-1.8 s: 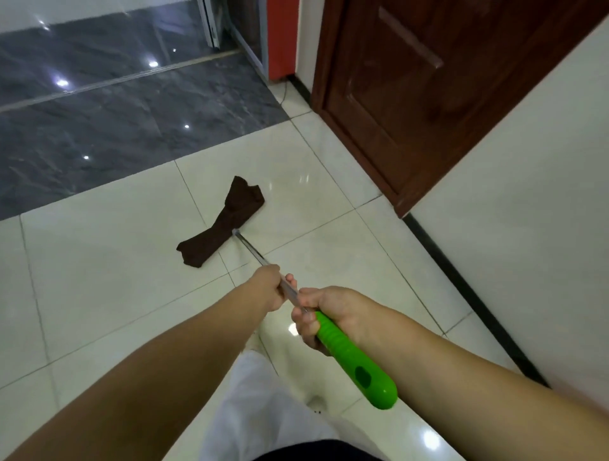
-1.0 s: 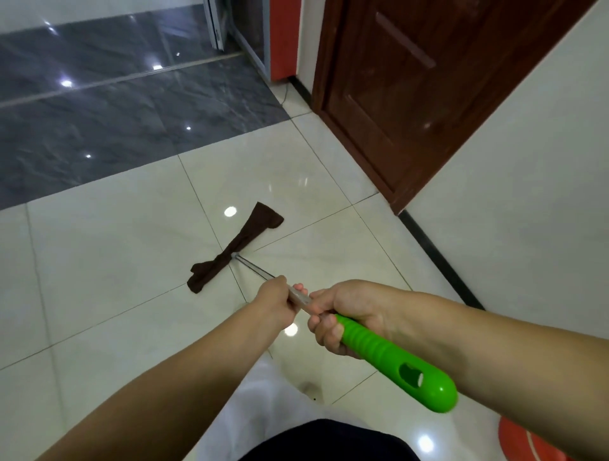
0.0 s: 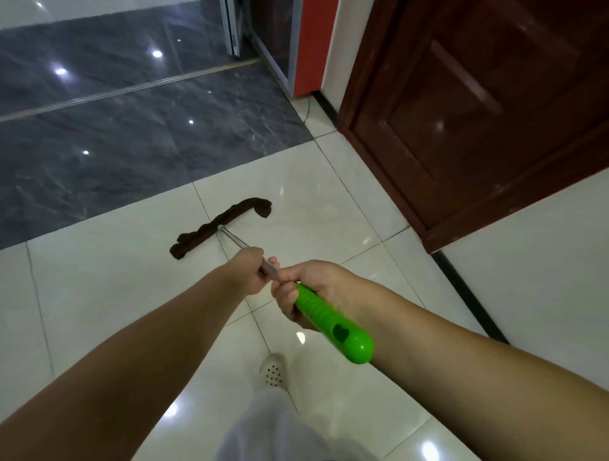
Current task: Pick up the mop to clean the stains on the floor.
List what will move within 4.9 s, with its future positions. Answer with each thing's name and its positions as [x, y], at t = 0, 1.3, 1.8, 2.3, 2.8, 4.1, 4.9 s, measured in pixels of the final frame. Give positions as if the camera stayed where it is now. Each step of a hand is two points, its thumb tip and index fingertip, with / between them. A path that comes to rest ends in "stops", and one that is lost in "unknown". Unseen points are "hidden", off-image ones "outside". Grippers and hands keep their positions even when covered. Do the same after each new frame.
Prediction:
mop with green grip and brown cloth head: [245, 246] [316, 138] [280, 93] [235, 67] [196, 84] [168, 261] outside
left hand: [261, 257]/[268, 260] [324, 152]/[323, 160] [294, 105]/[298, 115] [254, 76]/[261, 73] [209, 91]/[212, 89] [165, 254]/[161, 240] outside
right hand: [270, 278]/[274, 262] [367, 145]/[361, 136] [328, 83]/[315, 91] [287, 30]/[275, 45] [238, 31]/[223, 54] [168, 181]/[154, 222] [92, 424]/outside

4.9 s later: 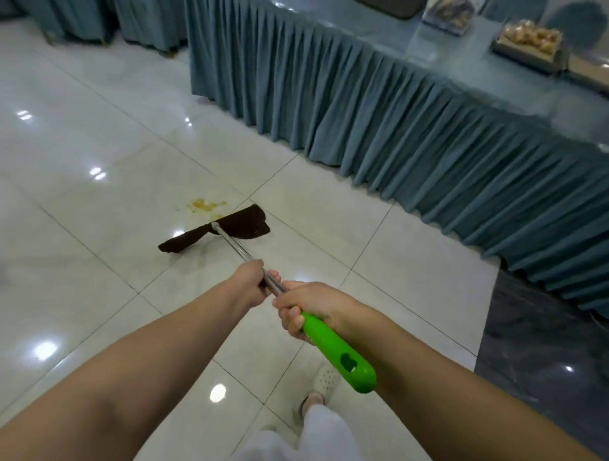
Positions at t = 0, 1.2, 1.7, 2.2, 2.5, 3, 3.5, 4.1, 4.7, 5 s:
mop with green grip and brown cloth head: [245, 257] [238, 152] [191, 114] [186, 118] [212, 128] [303, 164] [370, 184] [381, 180] [341, 129] [324, 112]
left hand: [262, 262]/[268, 270] [250, 170]/[255, 176] [205, 137]/[208, 143] [198, 141]/[201, 146] [223, 152]/[226, 156] [309, 189]/[313, 191] [381, 208]/[388, 212] [395, 201]/[403, 202] [352, 148]/[355, 153] [331, 132]/[331, 139]
right hand: [275, 307]/[268, 285] [255, 156]/[257, 150] [198, 113]/[199, 103] [192, 124]/[188, 116] [221, 131]/[223, 117] [326, 173]/[330, 166] [408, 193]/[413, 190] [433, 190]/[415, 182] [377, 132]/[370, 123] [352, 112]/[353, 101]

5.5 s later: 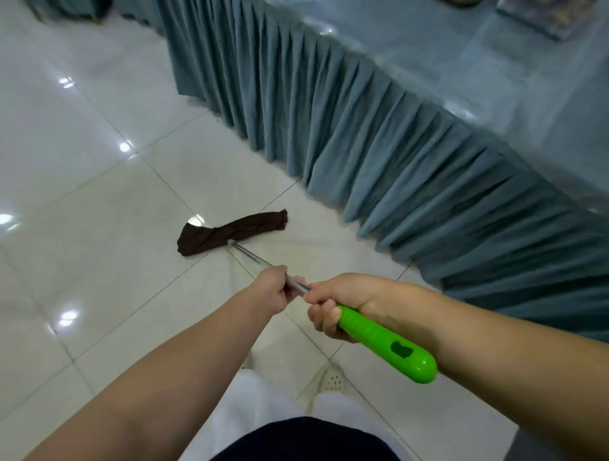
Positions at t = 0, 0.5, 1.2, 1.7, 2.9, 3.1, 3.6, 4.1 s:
mop with green grip and brown cloth head: [265, 264] [304, 294] [198, 210] [110, 147] [66, 54] [43, 47] outside outside
left hand: [286, 269]/[291, 272] [322, 288]/[328, 290] [228, 218]/[233, 221] [147, 160]/[152, 163] [94, 72]/[102, 70] [73, 65]/[82, 60] outside outside
right hand: [305, 305]/[304, 294] [379, 316]/[364, 301] [244, 218]/[240, 209] [139, 148]/[126, 140] [98, 37]/[80, 35] [72, 20]/[62, 34] outside outside

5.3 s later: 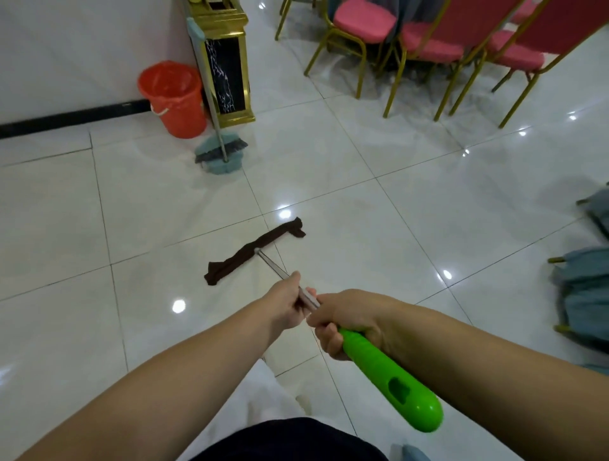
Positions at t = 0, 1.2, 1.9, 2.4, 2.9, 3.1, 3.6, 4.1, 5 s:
mop with green grip and brown cloth head: [283, 274] [213, 231] [244, 341] [227, 355] [76, 329] outside outside outside outside
left hand: [302, 273]/[311, 284] [238, 234]/[243, 235] [272, 316]/[292, 320] [256, 330]/[268, 328] [122, 313]/[134, 315] [48, 303]/[53, 308] outside/[5, 251] outside outside
right hand: [314, 326]/[305, 314] [256, 250]/[241, 244] [324, 346]/[292, 340] [304, 368]/[268, 358] [94, 368]/[86, 352] outside outside outside outside

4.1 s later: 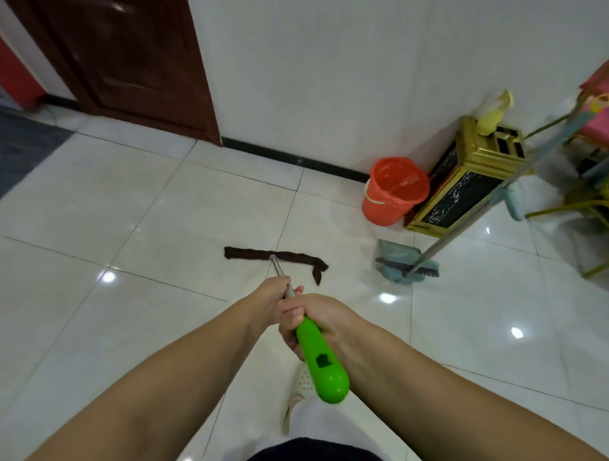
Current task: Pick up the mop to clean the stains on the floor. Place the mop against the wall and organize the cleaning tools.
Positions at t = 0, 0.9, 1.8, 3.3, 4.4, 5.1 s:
mop with green grip and brown cloth head: [281, 273] [209, 115] [198, 36] outside outside outside
left hand: [290, 279]/[293, 288] [225, 137]/[232, 146] [215, 65]/[218, 63] outside outside [255, 20]/[259, 23]
right hand: [278, 305]/[291, 293] [198, 116]/[201, 102] [187, 6]/outside outside outside [263, 22]/[262, 22]

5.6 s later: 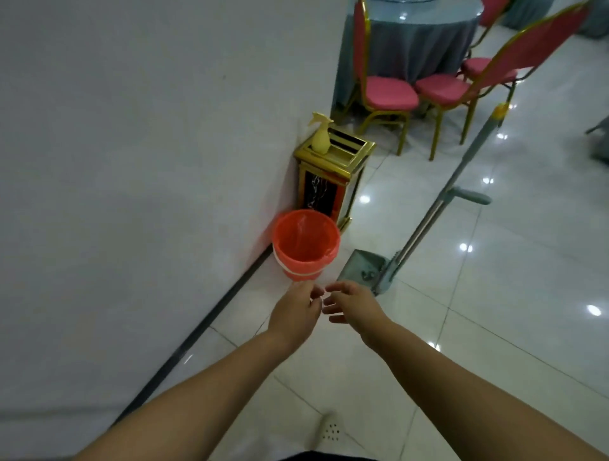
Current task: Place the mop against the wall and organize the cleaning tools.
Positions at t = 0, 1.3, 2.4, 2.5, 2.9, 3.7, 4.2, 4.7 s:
teal broom and dustpan set: [419, 233] [419, 233] [387, 251] [379, 252] [340, 254] [276, 263] [267, 253] [264, 253]
left hand: [320, 295]/[323, 293] [465, 159]/[459, 153] [463, 159]/[460, 159] [453, 161]/[448, 162] [386, 170]/[388, 168] [275, 168]/[272, 160] [257, 165]/[252, 165] [254, 164]/[245, 164]
right hand: [333, 296]/[323, 291] [485, 190]/[477, 188] [460, 205]/[454, 204] [449, 207]/[444, 206] [392, 209]/[385, 208] [312, 203]/[304, 197] [303, 200]/[297, 193] [301, 196]/[294, 190]

